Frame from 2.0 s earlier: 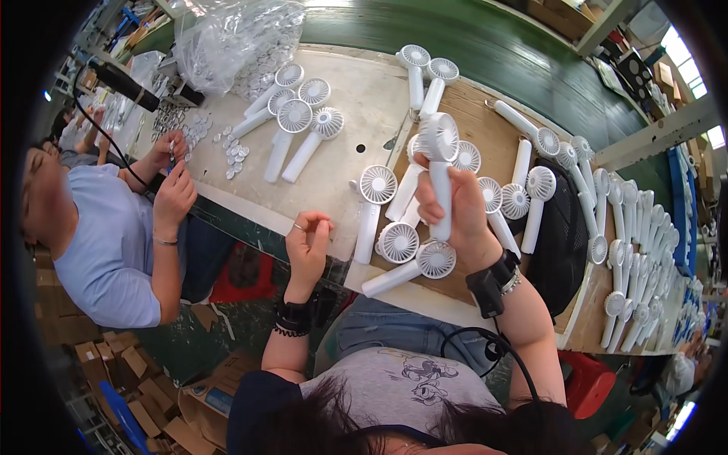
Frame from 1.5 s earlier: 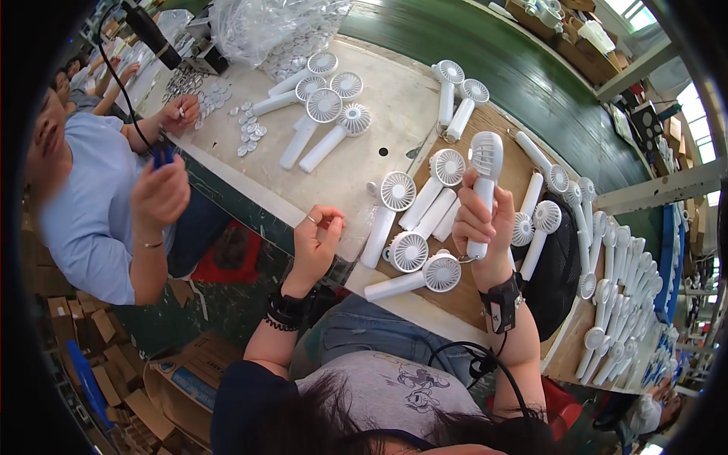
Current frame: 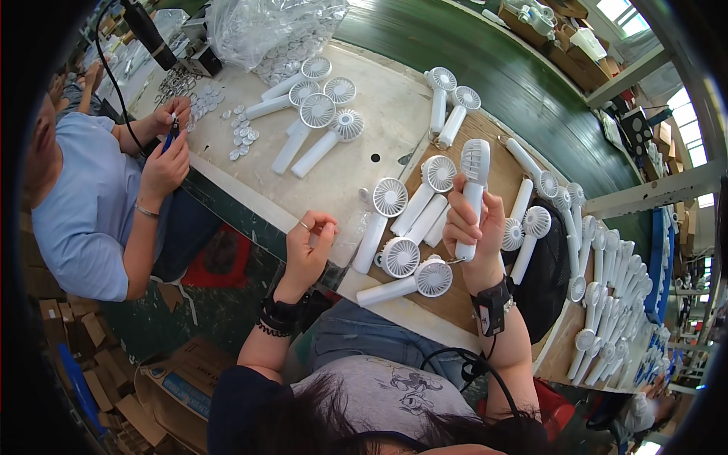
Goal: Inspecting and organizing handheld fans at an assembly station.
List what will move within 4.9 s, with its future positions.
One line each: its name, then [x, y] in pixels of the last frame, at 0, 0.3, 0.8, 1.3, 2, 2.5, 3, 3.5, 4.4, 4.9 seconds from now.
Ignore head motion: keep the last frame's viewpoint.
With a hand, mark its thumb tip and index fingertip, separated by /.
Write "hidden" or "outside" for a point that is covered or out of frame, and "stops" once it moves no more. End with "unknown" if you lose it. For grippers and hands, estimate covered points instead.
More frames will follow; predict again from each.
white handheld fan: [472, 193] [452, 191] [466, 180] [440, 93] [423, 88] stops
white handheld fan: [379, 221] [379, 221] [379, 221] [379, 221] [379, 221] [396, 225] [418, 217] [423, 215] [434, 212] [432, 214]
left hand: [330, 226]/[334, 225] [329, 226]/[332, 225] [333, 225]/[336, 224] [333, 225]/[337, 224] [330, 225]/[335, 225] [336, 236]/[341, 211] [395, 261]/[414, 228] [405, 258]/[427, 230] [372, 248]/[381, 222] [347, 241]/[349, 220]
right hand: [487, 191]/[460, 177] [458, 200]/[435, 173] [466, 187]/[456, 161] [431, 114]/[446, 83] [407, 195]/[387, 165] [420, 229]/[399, 188] [435, 216]/[429, 169] [432, 210]/[434, 170] [443, 221]/[443, 169] [437, 226]/[447, 168]

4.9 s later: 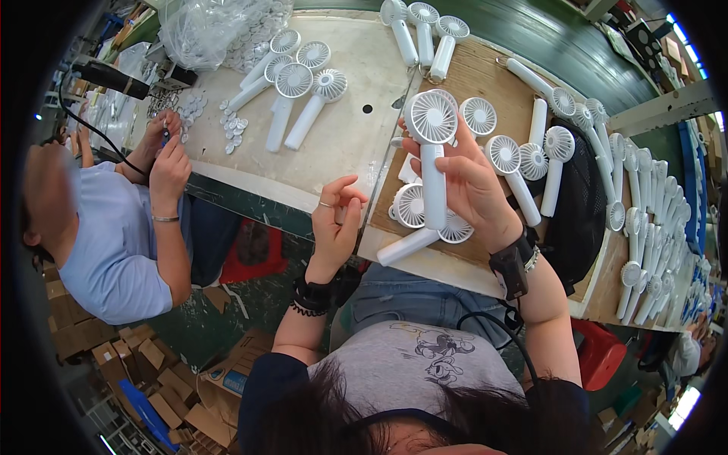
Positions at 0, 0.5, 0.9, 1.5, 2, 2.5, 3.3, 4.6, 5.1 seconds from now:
white handheld fan: [432, 152] [419, 161] [456, 132] [471, 123] [468, 124] [463, 128] [460, 130] stops
white handheld fan: [425, 125] [425, 125] [425, 125] [424, 129] [393, 91] [395, 94] [400, 99] [409, 104] [408, 105]
left hand: [356, 201]/[354, 179] [366, 199]/[366, 180] [392, 192]/[390, 167] [431, 136]/[414, 126] [396, 102]/[401, 89] [394, 108]/[406, 98] [401, 115]/[411, 96] [406, 121]/[418, 103] [407, 120]/[417, 104]
right hand: [440, 164]/[440, 100] [428, 172]/[430, 106] [462, 143]/[471, 83] [477, 133]/[492, 77] [468, 132]/[476, 85] [464, 136]/[468, 91] stops

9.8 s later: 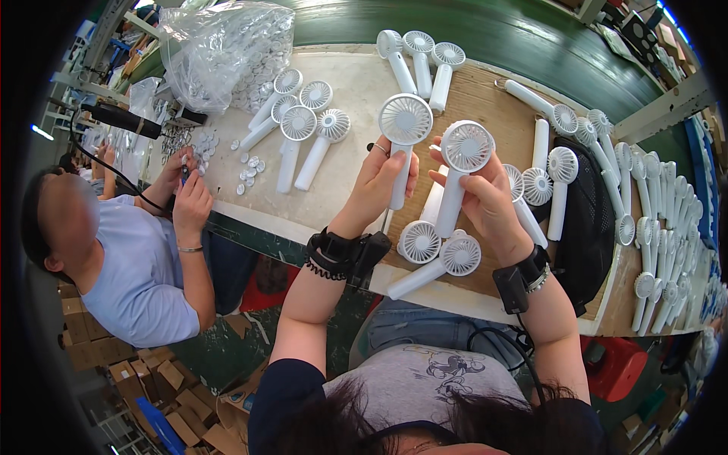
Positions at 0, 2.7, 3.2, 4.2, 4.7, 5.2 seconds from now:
white handheld fan: [457, 177] [448, 183] [414, 156] [651, 364] [665, 339] [680, 308]
white handheld fan: hidden [390, 154] [349, 133] [361, 136] [342, 134] hidden
right hand: [465, 181]/[459, 131] [447, 189]/[451, 132] [419, 196]/[422, 151] [651, 363]/[649, 358] [663, 340]/[657, 338] [675, 314]/[678, 315]

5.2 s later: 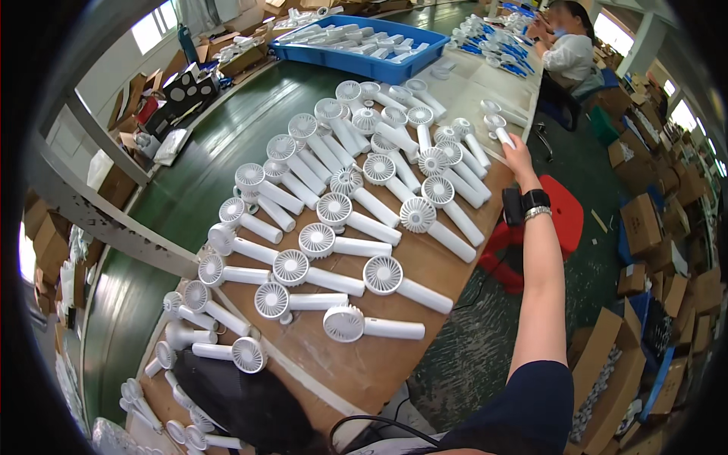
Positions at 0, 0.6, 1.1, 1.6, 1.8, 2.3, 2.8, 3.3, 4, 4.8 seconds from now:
white handheld fan: [500, 132] [491, 107] stops
white handheld fan: [216, 436] [216, 436] [216, 436] [214, 435] [217, 432] [178, 440] [179, 454] outside [512, 191] [507, 114]
left hand: [167, 433]/[173, 437] [176, 452]/outside [177, 445]/[179, 443] [179, 442]/[180, 439] [180, 445]/[182, 442] [174, 448]/[173, 444] [177, 454]/[176, 450] [181, 452]/[180, 448] [172, 442]/[174, 438] [156, 426]/[160, 427]
right hand: [505, 143]/[509, 134] [513, 128]/[512, 114] [343, 220]/[321, 186] [221, 432]/[212, 417] [226, 431]/[218, 417] [186, 444]/[179, 433] outside/[180, 447] outside/[172, 447] [512, 194]/[503, 193] [507, 135]/[510, 122]

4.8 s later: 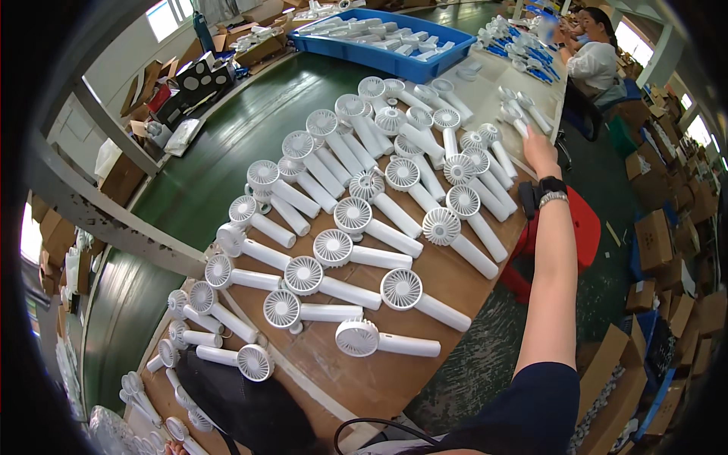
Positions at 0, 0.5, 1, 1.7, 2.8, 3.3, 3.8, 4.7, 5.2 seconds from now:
white handheld fan: hidden hidden [176, 444] [167, 436] [166, 428] [167, 432] [166, 436] [169, 439] [171, 440]
white handheld fan: [185, 439] [185, 439] [185, 439] [192, 435] [167, 425] [166, 423] [165, 429] stops
left hand: [154, 418]/[158, 419] [166, 433]/[171, 435] [170, 436]/[175, 437] [165, 434]/[164, 426] [163, 428]/[167, 424] [165, 432]/[165, 424] [168, 440]/[166, 424] [171, 443]/[169, 431] [172, 443]/[170, 429]
right hand: [528, 142]/[531, 128] [536, 134]/[537, 119] [405, 232]/[368, 194] [198, 433]/[205, 417] [172, 415]/[171, 409] [173, 414]/[169, 406] [173, 422]/[171, 416] stops

